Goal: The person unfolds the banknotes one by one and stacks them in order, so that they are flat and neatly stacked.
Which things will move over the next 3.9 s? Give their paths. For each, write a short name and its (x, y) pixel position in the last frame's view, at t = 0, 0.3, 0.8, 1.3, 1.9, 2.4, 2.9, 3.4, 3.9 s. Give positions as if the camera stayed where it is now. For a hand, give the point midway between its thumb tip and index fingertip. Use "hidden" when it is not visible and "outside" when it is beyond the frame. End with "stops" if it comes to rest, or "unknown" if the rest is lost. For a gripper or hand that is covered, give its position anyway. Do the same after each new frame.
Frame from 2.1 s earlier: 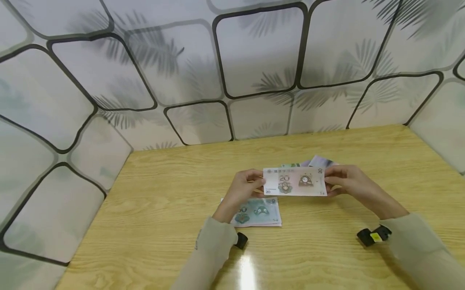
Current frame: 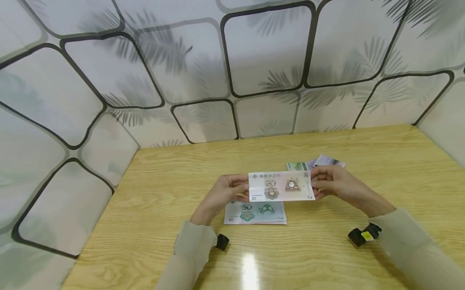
pinkish-brown 20 banknote: (280, 186) (278, 187) (272, 191) (267, 192) (262, 194) (256, 197) (257, 205) (252, 209) (254, 208)
teal 50 banknote: (256, 213) (256, 213) (256, 213) (256, 213) (256, 213) (256, 213) (256, 213) (271, 228) (290, 215)
left hand: (251, 183) (247, 185) (243, 187) (239, 188) (235, 191) (229, 191) stops
right hand: (309, 183) (306, 184) (301, 187) (296, 188) (290, 191) (284, 193) (280, 198) stops

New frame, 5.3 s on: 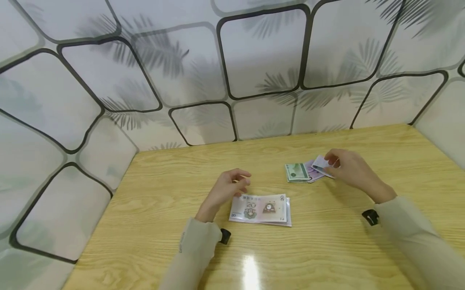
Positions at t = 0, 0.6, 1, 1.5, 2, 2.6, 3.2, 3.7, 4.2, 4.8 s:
blue 10 banknote: (323, 166) (323, 166) (323, 166) (323, 166) (328, 166) (327, 166) (328, 164) (322, 160) (316, 157) (313, 160)
left hand: (250, 179) (274, 174) (285, 174) (295, 171) (301, 170) (304, 172) (304, 173) (303, 170) (295, 165) (288, 162)
right hand: (323, 165) (339, 164) (338, 165) (336, 167) (335, 168) (332, 169) (339, 155) (342, 151) (340, 149) (336, 152)

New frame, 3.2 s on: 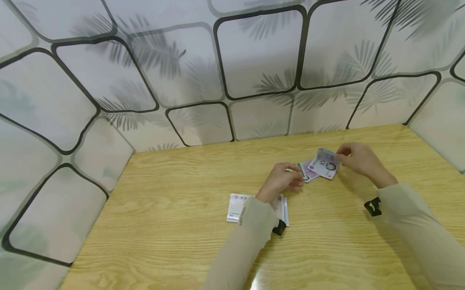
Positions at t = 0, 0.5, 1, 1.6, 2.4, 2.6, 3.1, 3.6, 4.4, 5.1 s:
blue 10 banknote: (325, 164) (319, 160) (313, 157) (310, 160) (302, 161) (299, 161) (294, 163) (286, 166) (276, 170) (271, 177)
left hand: (301, 173) (300, 170) (292, 165) (285, 163) (273, 160) (270, 160) (265, 162) (258, 164) (249, 167) (244, 173)
right hand: (336, 156) (339, 151) (336, 149) (332, 152) (327, 160) (325, 161) (320, 163) (312, 164) (303, 170) (298, 176)

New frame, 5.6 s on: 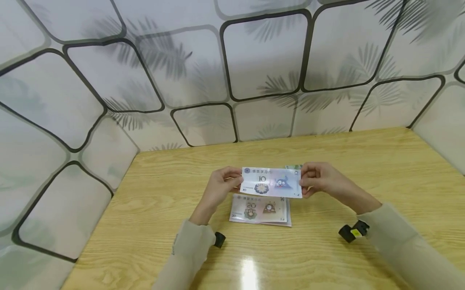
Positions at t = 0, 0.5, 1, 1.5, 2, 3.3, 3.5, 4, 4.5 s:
blue 10 banknote: (271, 182) (266, 187) (263, 192) (262, 199) (262, 209) stops
left hand: (243, 176) (238, 176) (237, 183) (237, 190) (238, 195) (250, 179) (256, 177) (269, 173) (282, 171)
right hand: (298, 181) (289, 179) (286, 186) (283, 194) (283, 200) (309, 175) (313, 174) (318, 171) (325, 169)

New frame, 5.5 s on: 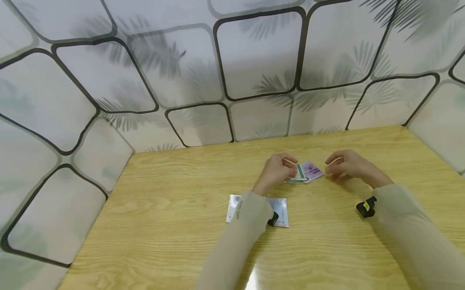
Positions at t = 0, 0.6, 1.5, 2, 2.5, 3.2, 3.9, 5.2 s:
purple 5 banknote: (312, 172) (312, 172) (311, 171) (317, 171) (317, 171) (321, 171) (322, 165) (314, 153)
left hand: (296, 167) (305, 162) (294, 170) (295, 164) (305, 167) (314, 169) (317, 160) (290, 154)
right hand: (325, 167) (321, 166) (318, 172) (328, 160) (330, 161) (326, 165) (329, 158) (336, 150)

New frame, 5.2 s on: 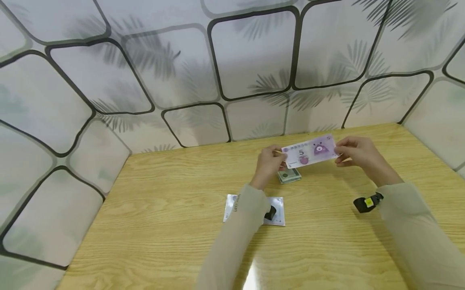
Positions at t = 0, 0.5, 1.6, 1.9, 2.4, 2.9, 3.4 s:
purple 5 banknote: (310, 152) (307, 155) (292, 161) (289, 162) (284, 167) (280, 171) (276, 175)
left hand: (286, 153) (281, 154) (267, 157) (264, 160) (259, 162) (255, 166) (251, 168)
right hand: (332, 149) (327, 150) (316, 159) (313, 161) (308, 166) (305, 171) (301, 174)

